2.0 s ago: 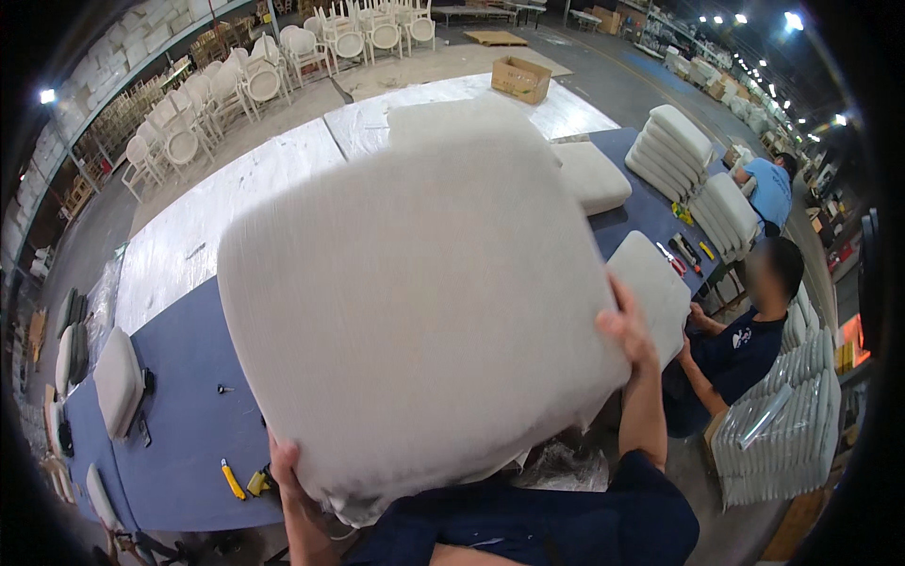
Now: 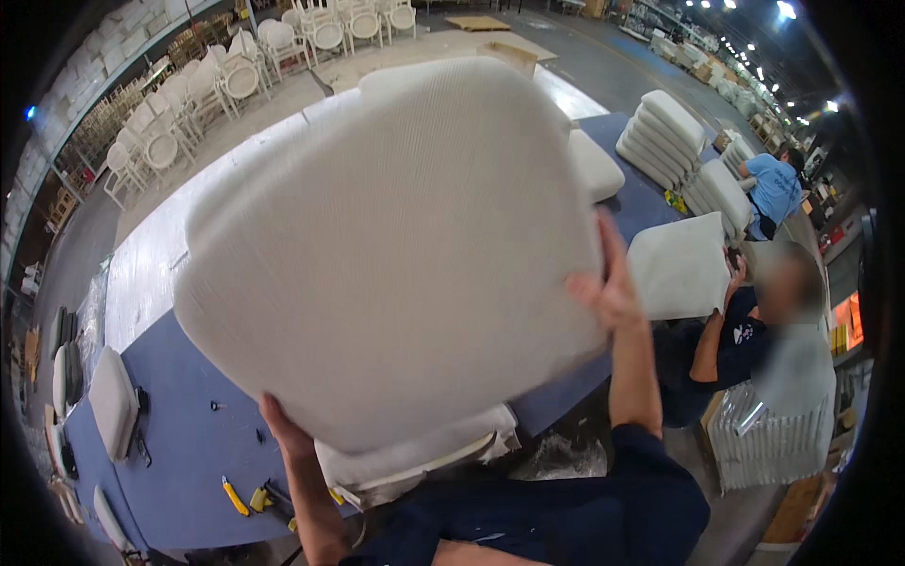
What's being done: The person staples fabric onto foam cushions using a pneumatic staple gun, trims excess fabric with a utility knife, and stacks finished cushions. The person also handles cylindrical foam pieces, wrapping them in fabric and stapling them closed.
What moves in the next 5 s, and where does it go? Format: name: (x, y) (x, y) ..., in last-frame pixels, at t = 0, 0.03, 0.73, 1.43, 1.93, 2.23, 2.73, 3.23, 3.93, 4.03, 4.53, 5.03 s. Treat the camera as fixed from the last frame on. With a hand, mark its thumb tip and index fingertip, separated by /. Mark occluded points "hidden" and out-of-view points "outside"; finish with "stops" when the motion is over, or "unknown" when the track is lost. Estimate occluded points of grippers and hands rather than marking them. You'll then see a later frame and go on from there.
light grey fabric seat cushion: (396, 255) (400, 225) (468, 52) (470, 62) (461, 52) stops
light grey cushion with loose fabric cover: hidden hidden hidden hidden hidden hidden (567, 552) (567, 552) (567, 552) (567, 552) (567, 552) outside
left hand: (258, 395)/(271, 363) (245, 366)/(260, 330) (461, 190)/(451, 154) (336, 503)/(334, 498) (421, 560)/(426, 558) (410, 555)/(412, 552) outside (475, 564)/(477, 555) (479, 552)/(481, 546) (498, 548)/(509, 544) (519, 538)/(543, 543) (591, 554)/(611, 552)
right hand: (561, 275)/(573, 214) (580, 229)/(596, 170) (492, 58)/(503, 54) (456, 57)/(464, 46) (293, 221)/(285, 200) (315, 530)/(296, 522) (296, 484)/(271, 476) (213, 542)/(209, 541) outside outside outside outside

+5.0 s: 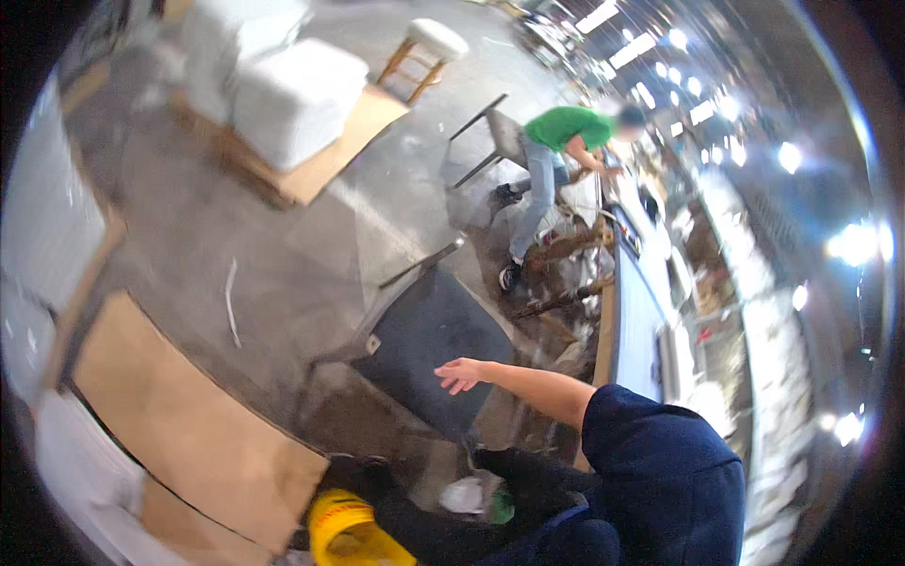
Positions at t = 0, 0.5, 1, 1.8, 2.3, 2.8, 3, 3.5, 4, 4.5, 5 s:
light grey cushion with loose fabric cover: (96, 488) (340, 524) (733, 420) (700, 422) (706, 375) (720, 403) (717, 401) (720, 391) (726, 382) (733, 423) (728, 412)
left hand: outside outside (751, 426)/(770, 400) (734, 408)/(746, 408) (713, 315)/(701, 317) (736, 337)/(726, 346) (727, 337)/(720, 344) (718, 335)/(712, 342) (719, 393)/(724, 363) (704, 434)/(721, 425) (706, 420)/(703, 427)
right hand: (433, 377)/(436, 371) (535, 419)/(525, 416) (709, 442)/(708, 418) (669, 482)/(659, 476) (702, 432)/(694, 424) (687, 487)/(686, 481) (690, 479)/(687, 475) (726, 444)/(708, 447) (706, 436)/(706, 434) (718, 441)/(711, 442) (720, 433)/(713, 432)

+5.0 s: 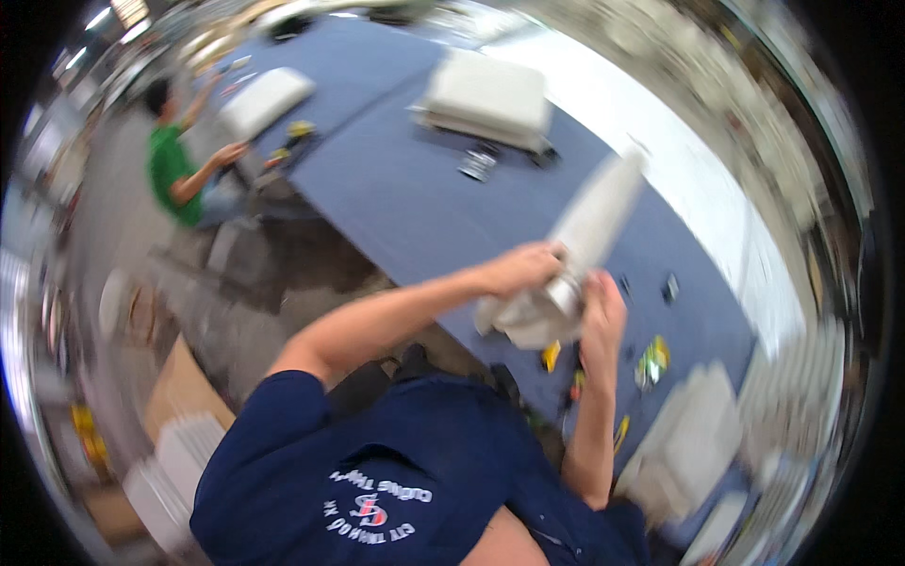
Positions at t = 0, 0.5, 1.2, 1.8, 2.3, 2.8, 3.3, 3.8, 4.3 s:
light grey cushion with loose fabric cover: (573, 252) (592, 251) (592, 254) (516, 265) (469, 286) (553, 290) (545, 267) (555, 247) (555, 237)
left hand: (555, 281)/(568, 270) (552, 309)/(567, 279) (553, 308)/(555, 289) (529, 233)/(536, 173) (388, 284)/(375, 216) (528, 230)/(540, 181) (485, 324)/(508, 270) (501, 242)/(504, 260) (498, 304)/(510, 271)
right hand: (598, 281)/(585, 281) (553, 304)/(581, 299) (564, 310)/(573, 316) (414, 350)/(421, 344) (558, 313)/(560, 306) (610, 292)/(636, 277) (541, 321)/(571, 295) (544, 282)/(539, 282) (511, 295)/(541, 291)

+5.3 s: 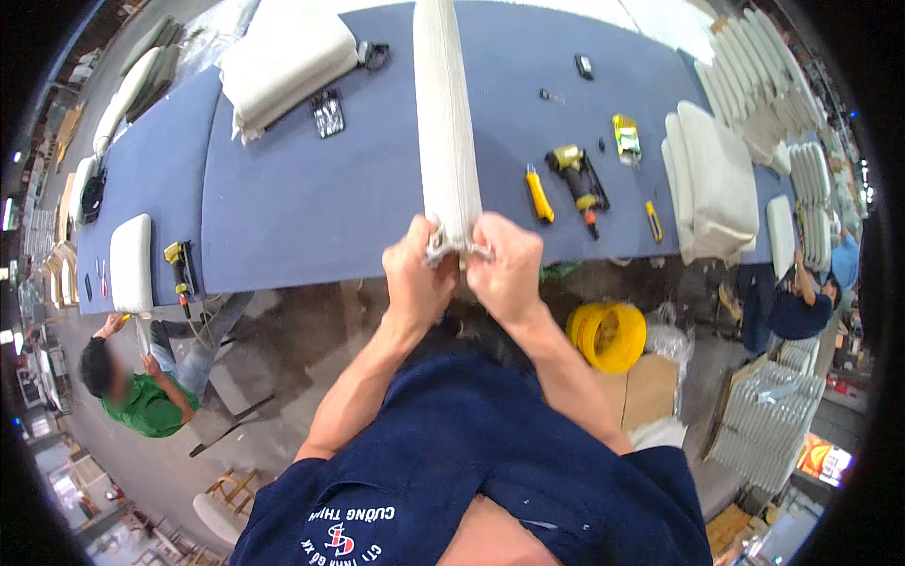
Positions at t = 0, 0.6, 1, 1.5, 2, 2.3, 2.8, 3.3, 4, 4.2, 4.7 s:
light grey cushion with loose fabric cover: (447, 127) (388, 236) (424, 224) (478, 181) (478, 192) (461, 172) (452, 147) (451, 87) (498, 47) (494, 33) outside
left hand: (447, 245)/(436, 236) (355, 167)/(309, 102) (396, 338)/(352, 244) (506, 307)/(480, 229) (485, 322)/(453, 231) (501, 312)/(504, 235) (464, 227)/(511, 187) (530, 68)/(540, 24) (520, 11)/(518, 9) outside outside
right hand: (471, 242)/(486, 247) (424, 334)/(422, 323) (538, 79)/(509, 76) (507, 138)/(526, 102) (509, 180)/(506, 148) (534, 177)/(490, 163) (474, 261)/(517, 192) (552, 46)/(562, 37) (535, 19)/(536, 9) outside outside

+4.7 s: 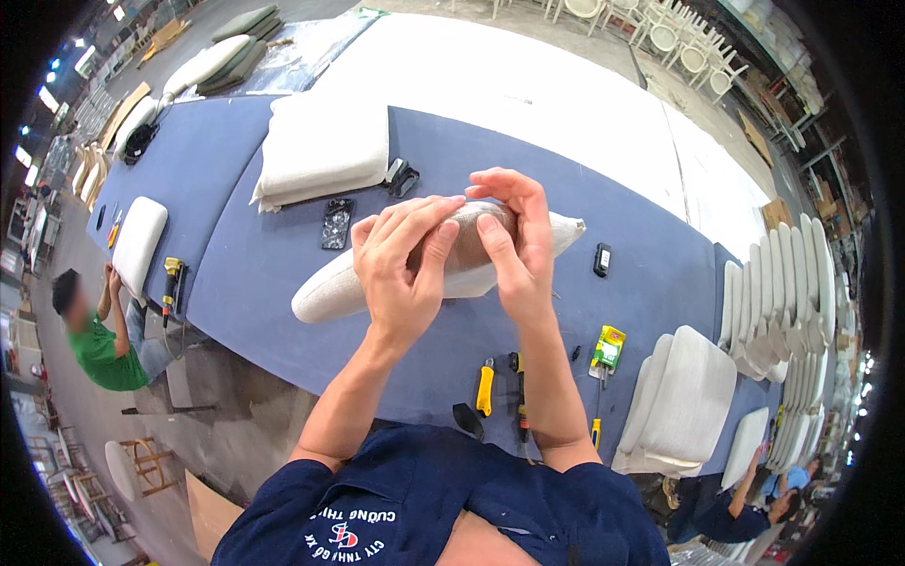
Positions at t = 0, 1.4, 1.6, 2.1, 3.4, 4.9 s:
light grey cushion with loose fabric cover: (438, 258) (442, 306) (448, 296) (521, 304) (447, 333) (449, 336)
left hand: (453, 225)/(457, 206) (385, 293)/(386, 263) (336, 267)/(336, 242) (449, 323)/(430, 268) (452, 364)/(434, 277) (485, 276)/(475, 292)
right hand: (483, 224)/(486, 184) (527, 325)/(533, 309) (578, 313)/(574, 302) (669, 321)/(639, 300) (492, 158)/(463, 174) (574, 251)/(540, 286)

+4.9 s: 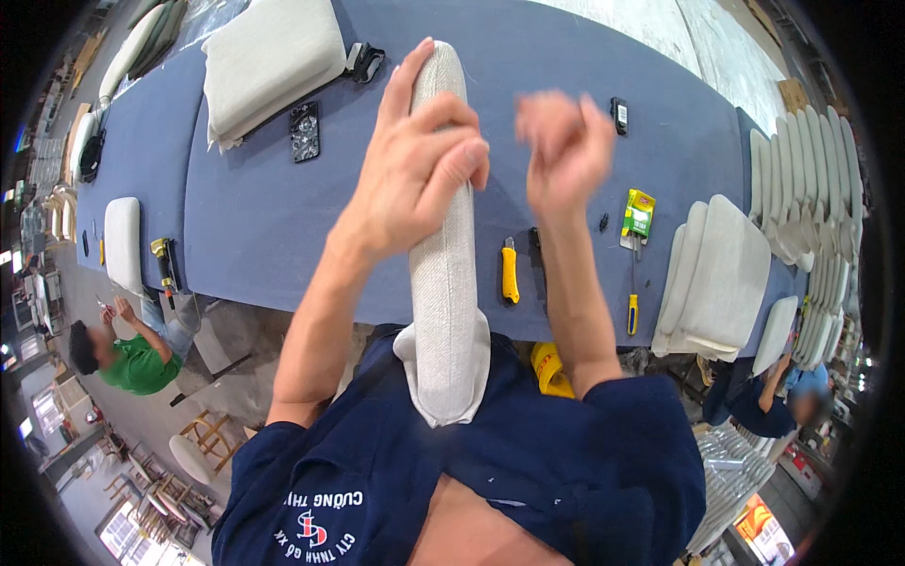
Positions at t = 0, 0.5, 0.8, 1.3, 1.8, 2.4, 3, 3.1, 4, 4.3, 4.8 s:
light grey cushion with loose fabric cover: (444, 241) (441, 241) (414, 224) (436, 253) (371, 279) (426, 283) (405, 245) (430, 245) (482, 359) (434, 287) (475, 268)
left hand: (476, 151)/(468, 173) (336, 335)/(385, 354) (362, 48)/(394, 53) (428, 62)/(392, 21) (197, 292)/(200, 251) (412, 225)/(380, 148) (371, 134)/(385, 95) (407, 124)/(405, 85) (403, 153)/(480, 145) (337, 110)/(402, 123) (337, 295)/(346, 168)
right hand: (594, 104)/(555, 153) (418, 54)/(413, 80) (384, 305)/(410, 307) (520, 398)/(517, 424) (501, 240)/(451, 247) (520, 132)/(461, 87) (417, 77)/(426, 56) (430, 48)/(424, 51) (452, 329)/(458, 318) (463, 434)/(478, 438) (592, 296)/(578, 269)

